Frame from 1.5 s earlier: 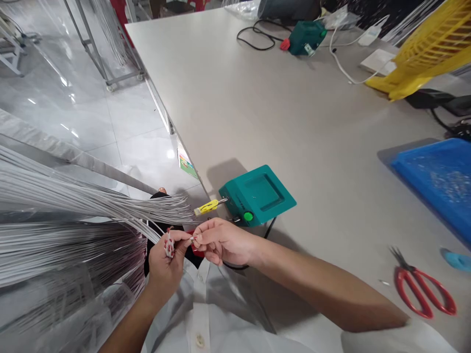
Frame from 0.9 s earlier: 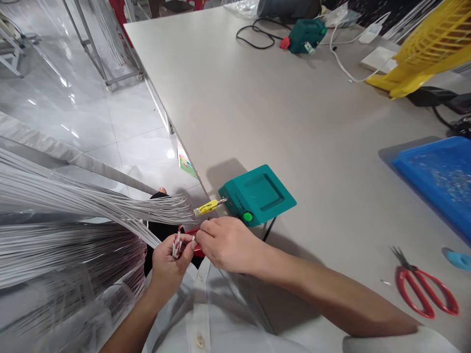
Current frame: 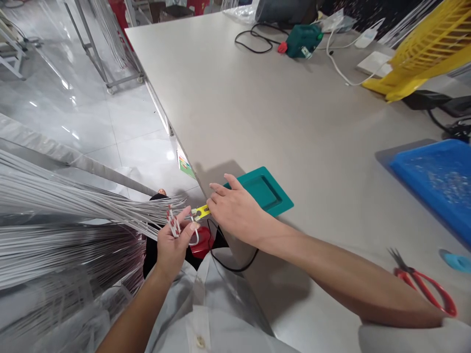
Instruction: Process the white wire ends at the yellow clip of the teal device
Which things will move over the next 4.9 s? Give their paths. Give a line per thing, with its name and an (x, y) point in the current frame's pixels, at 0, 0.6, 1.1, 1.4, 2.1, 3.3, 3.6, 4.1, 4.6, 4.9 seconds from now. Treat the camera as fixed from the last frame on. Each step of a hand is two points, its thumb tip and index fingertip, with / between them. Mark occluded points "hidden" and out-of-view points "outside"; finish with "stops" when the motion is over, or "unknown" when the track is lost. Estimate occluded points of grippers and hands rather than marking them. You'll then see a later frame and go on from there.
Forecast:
bunch of white wires with red tips: (174, 226) (175, 228) (155, 237) (155, 238) (170, 238) (164, 242) (179, 254) (160, 239) (165, 248) (154, 241)
left hand: (195, 225)/(188, 208) (195, 225)/(188, 210) (183, 233)/(177, 230) (187, 241)/(180, 242) (195, 245)/(193, 241) (189, 238)/(189, 237) (195, 251)/(197, 255) (184, 237)/(184, 238) (189, 249)/(189, 252) (185, 242)/(185, 242)
right hand: (217, 203)/(215, 210) (209, 219)/(201, 192) (199, 231)/(190, 226) (188, 237)/(182, 235) (191, 245)/(185, 240) (194, 231)/(193, 237) (201, 247)/(202, 250) (204, 239)/(196, 239) (193, 245)/(191, 252) (185, 235)/(186, 239)

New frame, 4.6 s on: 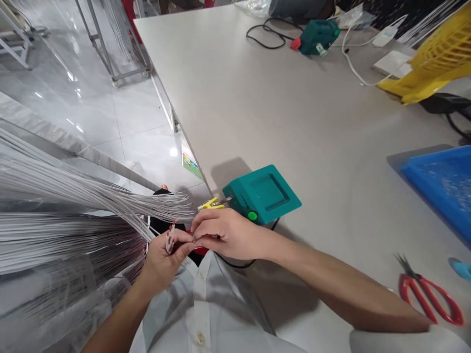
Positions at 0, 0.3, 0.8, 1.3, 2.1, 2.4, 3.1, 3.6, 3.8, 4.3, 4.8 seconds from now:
bunch of white wires with red tips: (170, 241) (160, 234) (162, 240) (171, 241) (168, 239) (174, 243) (168, 238) (173, 251) (173, 250) (178, 249) (175, 244)
left hand: (194, 244)/(194, 246) (190, 236)/(190, 237) (190, 236)/(194, 237) (193, 232)/(196, 234) (193, 231)/(194, 229) (191, 234)/(193, 231) (188, 230)/(190, 228) (186, 237)/(192, 233) (186, 236)/(191, 231) (192, 237)/(194, 232) (193, 235)/(194, 231)
right hand: (198, 240)/(196, 246) (192, 229)/(192, 233) (195, 229)/(194, 236) (199, 230)/(195, 229) (200, 230)/(194, 223) (198, 230)/(197, 229) (196, 228)/(191, 224) (195, 230)/(198, 237) (199, 230)/(201, 236) (204, 233)/(205, 238) (202, 228)/(196, 232)

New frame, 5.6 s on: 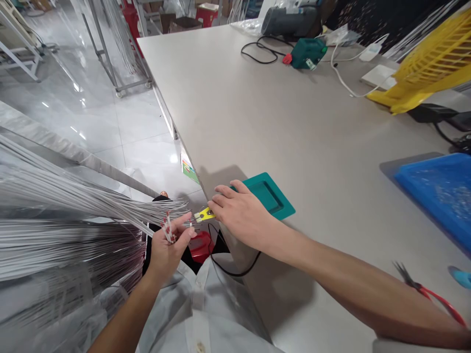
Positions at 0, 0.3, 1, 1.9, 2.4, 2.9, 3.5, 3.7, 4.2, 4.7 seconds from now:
bunch of white wires with red tips: (169, 232) (176, 227) (178, 230) (159, 238) (157, 234) (179, 227) (169, 230) (180, 234) (166, 235) (171, 242)
left hand: (192, 229)/(190, 215) (196, 225)/(190, 211) (195, 227)/(190, 213) (188, 233)/(185, 235) (181, 229)/(180, 229) unknown
right hand: (217, 208)/(216, 213) (220, 206)/(219, 216) (209, 222)/(200, 195) (188, 229)/(184, 236) (207, 211)/(196, 205) (185, 237)/(181, 244) (191, 226)/(183, 227) (190, 227)/(187, 239) (196, 221)/(190, 227) (195, 231)/(193, 238)

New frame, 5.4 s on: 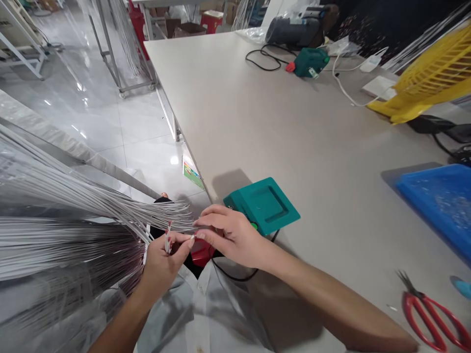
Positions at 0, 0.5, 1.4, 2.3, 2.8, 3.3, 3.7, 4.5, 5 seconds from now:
bunch of white wires with red tips: (168, 241) (158, 243) (162, 243) (167, 255) (167, 252) (172, 269) (173, 259) (174, 235) (181, 229)
left hand: (193, 241)/(192, 244) (188, 242)/(187, 245) (188, 244)/(187, 243) (189, 244)/(192, 240) (190, 242)/(193, 238) (188, 247)/(194, 240) (193, 247)/(195, 245) (198, 231)/(194, 214) (202, 229)/(197, 214)
right hand: (202, 233)/(195, 230) (188, 238)/(189, 239) (194, 230)/(192, 240) (197, 242)/(200, 243) (197, 239)/(193, 237) (196, 239)/(200, 247) (200, 244)/(199, 247) (221, 214)/(218, 211) (223, 212)/(223, 214)

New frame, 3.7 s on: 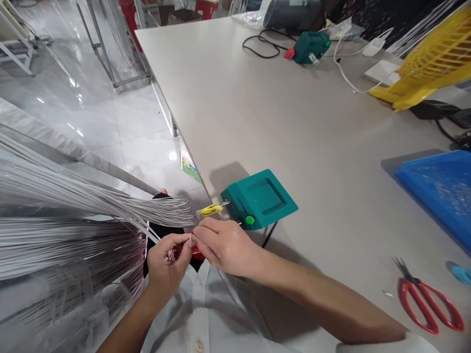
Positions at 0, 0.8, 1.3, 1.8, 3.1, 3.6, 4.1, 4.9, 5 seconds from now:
bunch of white wires with red tips: (170, 255) (171, 231) (178, 225) (170, 229) (155, 233) (163, 224) (166, 228) (177, 237) (174, 235)
left hand: (190, 242)/(192, 240) (195, 226)/(191, 210) (199, 224)/(193, 209) (194, 225)/(189, 211) (183, 229)/(178, 216) (177, 222)/(181, 217) (180, 226)/(183, 223) (194, 243)/(192, 253) (194, 240)/(189, 255)
right hand: (196, 239)/(196, 241) (218, 208)/(215, 206) (220, 206)/(220, 209) (215, 217)/(210, 196) (191, 242)/(185, 248) (177, 246)/(179, 258) (182, 240)/(178, 252) (200, 243)/(200, 249) (201, 244)/(201, 246)

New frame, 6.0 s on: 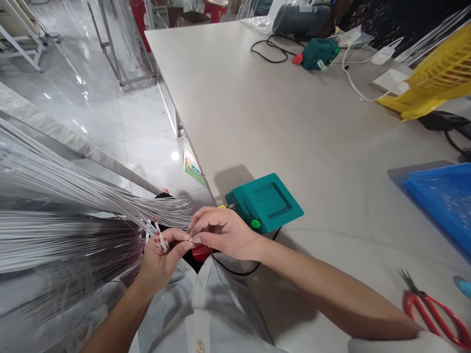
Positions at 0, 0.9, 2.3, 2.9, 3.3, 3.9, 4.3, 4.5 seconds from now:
bunch of white wires with red tips: (160, 239) (168, 244) (178, 244) (177, 233) (180, 230) (186, 225) stops
yellow clip: (222, 208) (222, 208) (222, 208) (212, 213) stops
left hand: (190, 242)/(190, 245) (195, 239)/(197, 239) (194, 237)/(196, 236) (197, 232)/(196, 214) (198, 227)/(196, 212) (204, 224)/(198, 209) stops
right hand: (194, 238)/(192, 241) (197, 229)/(194, 234) (202, 237)/(204, 238) (228, 210)/(225, 217) (224, 212)/(220, 208) (225, 207)/(223, 217) (222, 213)/(221, 207) (221, 219)/(216, 201)

